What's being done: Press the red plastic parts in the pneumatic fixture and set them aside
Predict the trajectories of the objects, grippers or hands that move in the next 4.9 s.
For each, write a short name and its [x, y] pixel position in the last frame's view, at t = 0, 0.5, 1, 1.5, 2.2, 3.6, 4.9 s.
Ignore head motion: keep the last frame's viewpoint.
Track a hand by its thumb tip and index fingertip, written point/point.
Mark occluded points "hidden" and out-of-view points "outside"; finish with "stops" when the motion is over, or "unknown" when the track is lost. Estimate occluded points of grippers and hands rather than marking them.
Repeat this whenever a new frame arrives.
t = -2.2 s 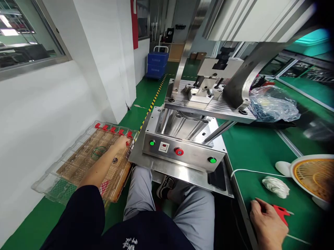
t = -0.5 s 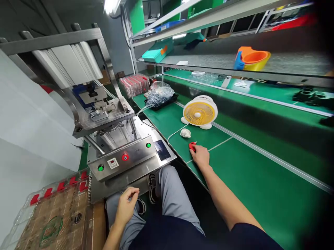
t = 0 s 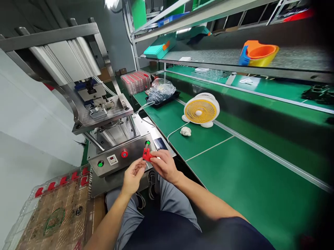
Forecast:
red plastic part with metal pin: [147, 155] [134, 160] [123, 160] [95, 112] [97, 110] stops
left hand: [144, 168]/[143, 160] [134, 165]/[135, 158] [125, 166]/[125, 155] [93, 115]/[95, 113] [87, 113]/[82, 110] [120, 199]/[121, 196] [104, 114]/[99, 109]
right hand: [153, 160]/[149, 159] [140, 166]/[136, 164] [134, 168]/[129, 162] [143, 169]/[138, 163] [148, 157]/[145, 153] [185, 145]/[186, 145] [183, 146]/[182, 148]

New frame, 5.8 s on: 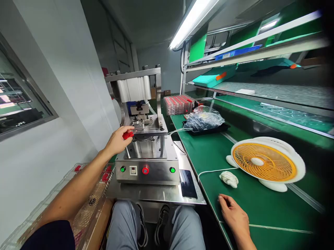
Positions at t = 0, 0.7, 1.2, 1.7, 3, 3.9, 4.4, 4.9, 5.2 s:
red plastic part with metal pin: [128, 135] [93, 162] [95, 175] [96, 178] hidden hidden [96, 176] stops
red plastic part with metal pin: hidden hidden hidden hidden hidden [236, 207] [175, 185] [153, 169] [133, 128]
left hand: [130, 137]/[134, 129] [95, 163]/[98, 157] [96, 178]/[97, 178] [96, 179]/[99, 178] [159, 225]/[161, 229] [162, 214]/[163, 216] [171, 195]/[175, 182] [150, 176]/[152, 167] [133, 131]/[132, 126]

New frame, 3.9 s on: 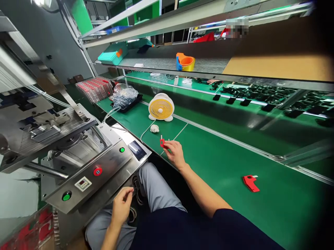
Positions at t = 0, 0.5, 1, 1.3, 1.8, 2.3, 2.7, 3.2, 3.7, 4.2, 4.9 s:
red plastic part with metal pin: [163, 144] [128, 163] [100, 168] [33, 144] [43, 131] [42, 133] [42, 133] [42, 133] [42, 133] [53, 129] [53, 128]
left hand: [132, 191]/[134, 191] [129, 173]/[127, 161] [101, 177]/[98, 167] [35, 149]/[30, 143] [44, 132]/[45, 130] [3, 184]/outside [69, 200]/[52, 203] [51, 206]/[40, 204] [30, 153]/[38, 149] [56, 129]/[54, 128] [57, 129]/[53, 128]
right hand: [164, 147]/[162, 145] [132, 168]/[129, 166] [112, 184]/[103, 175] [120, 185]/[111, 177] [126, 179]/[119, 172] [126, 158]/[126, 153] [123, 151]/[125, 143] [134, 147]/[135, 142] [158, 148]/[158, 147] stops

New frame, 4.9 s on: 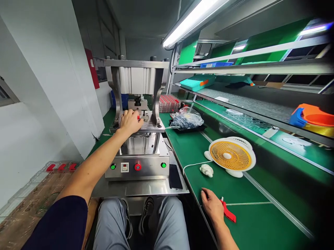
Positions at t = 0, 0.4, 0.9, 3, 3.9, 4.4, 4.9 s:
red plastic part with metal pin: [139, 117] [139, 118] [122, 136] [68, 176] hidden hidden [67, 175]
red plastic part with metal pin: [229, 212] [229, 212] [229, 212] [229, 212] [229, 212] [223, 203] [167, 180]
left hand: [141, 119]/[138, 118] [140, 120]/[138, 119] [124, 138]/[130, 129] [67, 179]/[73, 177] unknown

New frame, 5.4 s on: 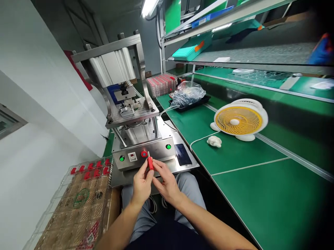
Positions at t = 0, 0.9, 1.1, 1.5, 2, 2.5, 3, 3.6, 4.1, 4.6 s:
red plastic part with metal pin: [150, 163] [126, 109] [126, 107] [125, 109] [125, 109] [125, 109] [125, 109] [128, 106] stops
left hand: [152, 171]/[150, 159] [127, 109]/[127, 109] [127, 108]/[127, 107] [110, 136]/[108, 131] [118, 156]/[115, 154] [121, 157]/[115, 154] [114, 134]/[113, 129] [132, 107]/[129, 108] [133, 107]/[129, 108] [133, 107]/[128, 111]
right hand: [154, 175]/[152, 162] [159, 182]/[154, 172] [157, 181]/[152, 173] [169, 160]/[167, 155] [168, 145]/[171, 140] [168, 146]/[171, 141] [204, 149]/[204, 147] [214, 155]/[212, 155] stops

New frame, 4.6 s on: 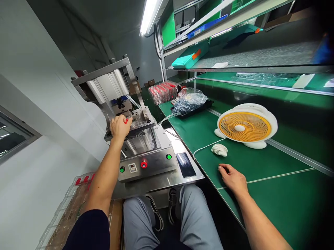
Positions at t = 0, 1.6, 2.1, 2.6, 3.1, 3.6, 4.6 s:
red plastic part with metal pin: [126, 120] [76, 191] [78, 190] hidden hidden hidden [83, 188]
red plastic part with metal pin: hidden hidden hidden hidden outside outside [163, 187]
left hand: [130, 119]/[126, 123] [84, 190]/[86, 186] [83, 193]/[85, 191] [85, 189]/[87, 187] [119, 183]/[122, 177] [152, 194]/[153, 190] [165, 196]/[167, 184]

